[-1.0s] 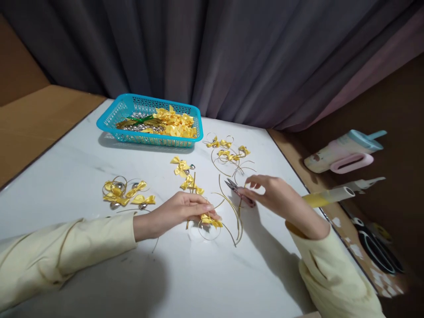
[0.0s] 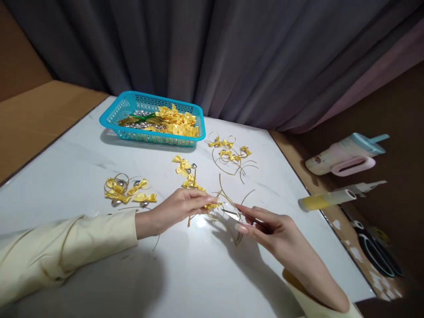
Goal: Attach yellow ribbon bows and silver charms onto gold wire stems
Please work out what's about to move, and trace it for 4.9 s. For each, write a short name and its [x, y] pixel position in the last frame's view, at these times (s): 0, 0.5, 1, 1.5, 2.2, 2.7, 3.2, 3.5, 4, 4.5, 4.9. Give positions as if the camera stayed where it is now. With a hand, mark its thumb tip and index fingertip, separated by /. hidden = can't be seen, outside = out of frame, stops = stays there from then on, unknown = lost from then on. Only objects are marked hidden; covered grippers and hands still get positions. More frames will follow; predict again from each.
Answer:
thread snips with pink handles: [241, 217] [229, 211] [234, 213] [221, 213] [216, 212] [252, 212] [241, 203] stops
yellow ribbon bow with gold wire loop: [212, 208] [207, 208] [206, 209] [205, 209] [205, 210] [211, 218] [214, 219] [214, 214] [217, 210] [212, 208] [218, 213]
left hand: [215, 199]/[221, 201] [214, 200]/[221, 201] [213, 197]/[219, 199] [212, 196]/[217, 201] [212, 198]/[219, 201] [208, 187]/[212, 190] unknown
right hand: [238, 222]/[231, 207] [220, 211]/[213, 203] [226, 215]/[220, 207] [218, 213]/[211, 208] [216, 218]/[211, 203] [246, 214]/[246, 207] [227, 224]/[225, 217] [223, 219]/[213, 217] [221, 222]/[221, 209] [231, 217]/[219, 205] [238, 212]/[225, 203]

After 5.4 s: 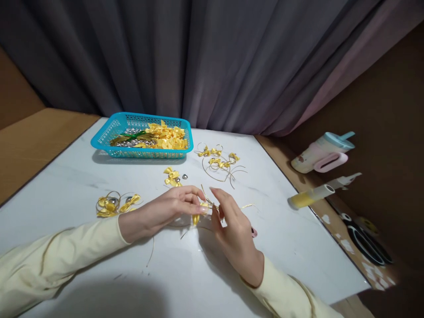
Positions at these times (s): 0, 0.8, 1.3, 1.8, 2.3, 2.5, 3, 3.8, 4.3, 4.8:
yellow ribbon bow with gold wire loop: [198, 215] [196, 205] [199, 211] [197, 203] [221, 189] [225, 164] [215, 163] stops
left hand: [208, 210]/[206, 202] [201, 200]/[200, 196] [202, 205]/[202, 197] [199, 198]/[200, 193] [199, 198]/[207, 196] [198, 217]/[203, 218] [194, 273]/[179, 281] [188, 266]/[183, 268] [190, 254]/[187, 263] [204, 202]/[199, 200]
right hand: [218, 212]/[208, 191] [213, 205]/[207, 204] [216, 206]/[210, 198] [216, 205]/[211, 192] [227, 174]/[225, 162] [225, 156]/[226, 149] [197, 189]/[194, 198] [196, 181]/[187, 181] [191, 185]/[192, 186] [192, 188]/[191, 190]

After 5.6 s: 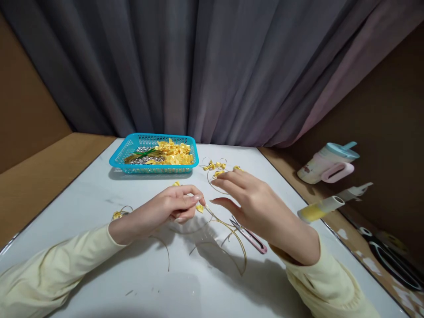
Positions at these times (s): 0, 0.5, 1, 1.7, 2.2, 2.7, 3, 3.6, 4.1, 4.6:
left hand: [201, 194]/[202, 206] [203, 192]/[198, 206] [202, 189]/[204, 199] [203, 200]/[210, 199] [207, 207]/[210, 207] [208, 205]/[207, 214] [207, 203]/[205, 209] [203, 202]/[202, 205] [204, 199]/[203, 205] [197, 192]/[185, 206]
right hand: [215, 198]/[214, 192] [210, 198]/[211, 206] [206, 197]/[204, 212] [214, 198]/[216, 216] [214, 201]/[214, 213] [206, 198]/[221, 219] [206, 210]/[201, 217] [207, 205]/[207, 217] [211, 204]/[204, 213] [208, 201]/[206, 204]

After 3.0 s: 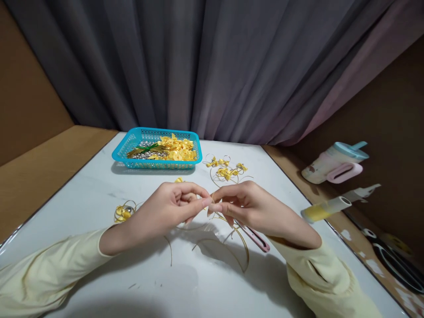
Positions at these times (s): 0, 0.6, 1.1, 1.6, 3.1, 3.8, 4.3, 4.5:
left hand: [213, 199]/[211, 206] [209, 198]/[208, 202] [210, 196]/[208, 202] [202, 188]/[190, 202] [196, 201]/[207, 201] [199, 195]/[188, 212] [213, 208]/[197, 220] [209, 216]/[202, 223]
right hand: [212, 206]/[207, 213] [213, 202]/[212, 214] [217, 201]/[209, 209] [213, 197]/[211, 200] [212, 200]/[206, 203] [196, 207]/[197, 209] [217, 213]/[207, 215] [222, 216]/[216, 220]

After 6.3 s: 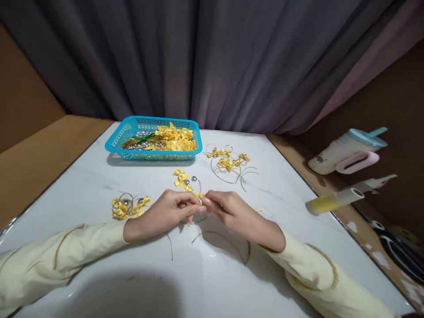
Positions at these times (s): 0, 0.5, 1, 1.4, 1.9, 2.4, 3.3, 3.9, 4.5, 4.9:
left hand: [203, 206]/[200, 215] [205, 197]/[202, 208] [202, 196]/[200, 202] [201, 198]/[199, 207] [202, 194]/[195, 205] [200, 184]/[198, 205] [204, 199]/[210, 205] [204, 198]/[213, 204] [203, 204]/[202, 221] [203, 209]/[205, 220]
right hand: [206, 203]/[208, 214] [201, 206]/[199, 215] [206, 207]/[198, 202] [207, 203]/[199, 209] [207, 204]/[195, 204] [210, 201]/[197, 201] [204, 201]/[200, 209] [205, 205]/[207, 221] [206, 204]/[215, 223] [201, 209]/[204, 221]

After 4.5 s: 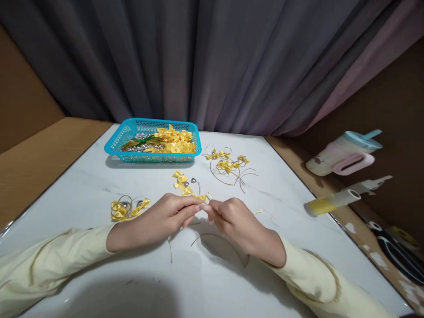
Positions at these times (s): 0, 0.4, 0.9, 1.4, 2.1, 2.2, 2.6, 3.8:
left hand: [201, 206]/[200, 224] [202, 211]/[203, 223] [206, 201]/[203, 213] [203, 197]/[200, 206] [198, 200]/[201, 208] [197, 199]/[201, 207] [198, 202]/[198, 211] [187, 210]/[207, 196]
right hand: [204, 206]/[213, 225] [200, 211]/[202, 223] [201, 208]/[206, 221] [201, 210]/[192, 202] [203, 208]/[201, 219] [202, 209]/[198, 211] [207, 205]/[193, 208] [212, 205]/[197, 205]

